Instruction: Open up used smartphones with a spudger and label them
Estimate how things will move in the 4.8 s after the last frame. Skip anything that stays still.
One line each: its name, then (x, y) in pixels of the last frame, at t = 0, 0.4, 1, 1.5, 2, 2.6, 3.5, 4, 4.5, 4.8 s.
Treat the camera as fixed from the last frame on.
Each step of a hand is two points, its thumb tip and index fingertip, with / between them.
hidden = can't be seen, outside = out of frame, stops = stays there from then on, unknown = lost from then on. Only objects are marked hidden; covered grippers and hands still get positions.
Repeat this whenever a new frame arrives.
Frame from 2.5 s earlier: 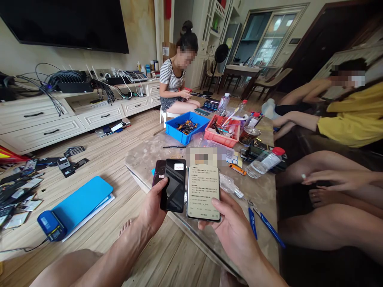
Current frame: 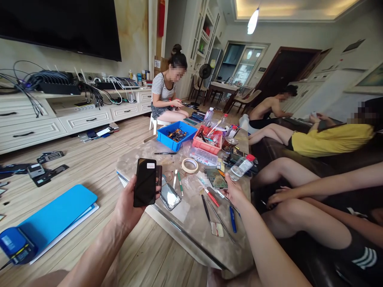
smartphone with working display: (217, 178) (216, 171) (164, 159) (162, 155) stops
black phone screen with white label: (145, 183) (140, 181) (126, 181) (134, 183) (186, 188) (228, 187) (217, 188) (211, 186) (202, 194) (202, 193)
dark purple phone body: (159, 180) (156, 179) (147, 180) (147, 180) (152, 182) (156, 178) (163, 180) (160, 174) (182, 192) (185, 194)
left hand: (138, 177)/(152, 173) (133, 176)/(148, 173) (121, 175)/(132, 174) (128, 177)/(136, 178) (153, 187)/(146, 181) (159, 188)/(153, 178) (158, 190)/(157, 180) (154, 178)/(157, 179) (181, 201)/(179, 193) (189, 211)/(187, 191)
right hand: (224, 174)/(220, 177) (223, 168)/(220, 172) (169, 153)/(169, 155) (162, 166)/(162, 168) (190, 196)/(187, 190) (224, 185)/(218, 187) (223, 182)/(214, 186) (214, 184)/(211, 183) (203, 187)/(200, 183) (204, 187)/(202, 183)

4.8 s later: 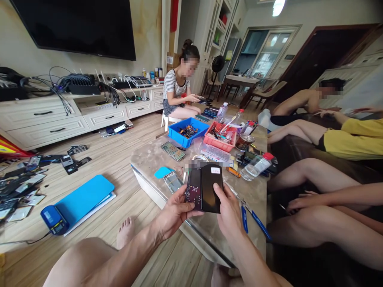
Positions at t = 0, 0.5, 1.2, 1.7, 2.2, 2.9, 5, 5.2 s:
black phone screen with white label: (211, 189) (212, 188) (215, 188) (216, 186) (225, 184) (208, 195) (196, 187) (203, 184)
dark purple phone body: (194, 189) (196, 187) (193, 173) (187, 174) (178, 167) (166, 167) (158, 174) (162, 177)
left hand: (197, 205)/(196, 186) (200, 208)/(200, 186) (169, 184)/(180, 171) (165, 180)/(176, 165) (159, 179)/(166, 163) (167, 174)/(167, 173) (161, 182)/(159, 173) (164, 190)/(164, 175)
right hand: (213, 183)/(212, 179) (215, 183)/(213, 179) (218, 182)/(217, 185) (218, 183)/(218, 184) (227, 182)/(228, 183) (210, 192)/(211, 187) (202, 183)/(200, 185) (208, 183)/(206, 185)

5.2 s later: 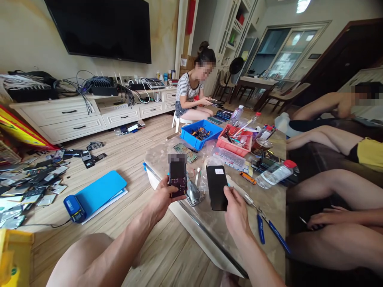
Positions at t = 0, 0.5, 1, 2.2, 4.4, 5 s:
black phone screen with white label: (218, 188) (219, 193) (216, 194) (235, 205) hidden hidden
dark purple phone body: (178, 178) (184, 186) (189, 187) (191, 185) (131, 260) (60, 162)
left hand: (180, 190)/(179, 175) (187, 196)/(187, 187) (199, 189)/(197, 185) (200, 187)/(198, 185) (135, 263)/(138, 239) (67, 175)/(77, 175)
right hand: (223, 187)/(220, 189) (225, 189)/(224, 195) (222, 191)/(219, 192) (223, 201)/(218, 199) unknown

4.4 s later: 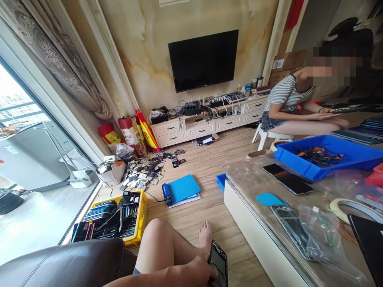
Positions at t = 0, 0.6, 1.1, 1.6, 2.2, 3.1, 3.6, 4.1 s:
dark purple phone body: (218, 265) (181, 161) hidden hidden hidden hidden hidden hidden
left hand: (225, 271)/(222, 249) (184, 170)/(186, 172) outside/(296, 258) outside outside outside outside outside

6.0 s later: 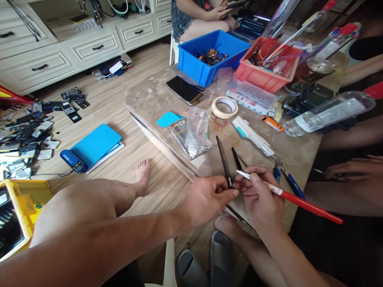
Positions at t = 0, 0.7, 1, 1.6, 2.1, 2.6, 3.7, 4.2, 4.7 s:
black phone screen with white label: (224, 163) (231, 162) (233, 162) (235, 163) (222, 166) (217, 167) (219, 164) stops
red and white marker pen: (288, 196) (283, 194) (285, 197) (289, 198) (274, 199) (274, 200) (257, 195) stops
left hand: (238, 192)/(227, 200) (242, 194)/(240, 190) (228, 189)/(243, 182) (222, 187)/(242, 178) (224, 181)/(219, 186) (221, 191)/(214, 195) (216, 186)/(215, 197) stops
right hand: (249, 174)/(246, 173) (253, 171)/(252, 170) (254, 172)/(253, 169) (256, 171)/(253, 167) (238, 177)/(233, 171) (236, 177)/(232, 176) (221, 176)/(222, 182) stops

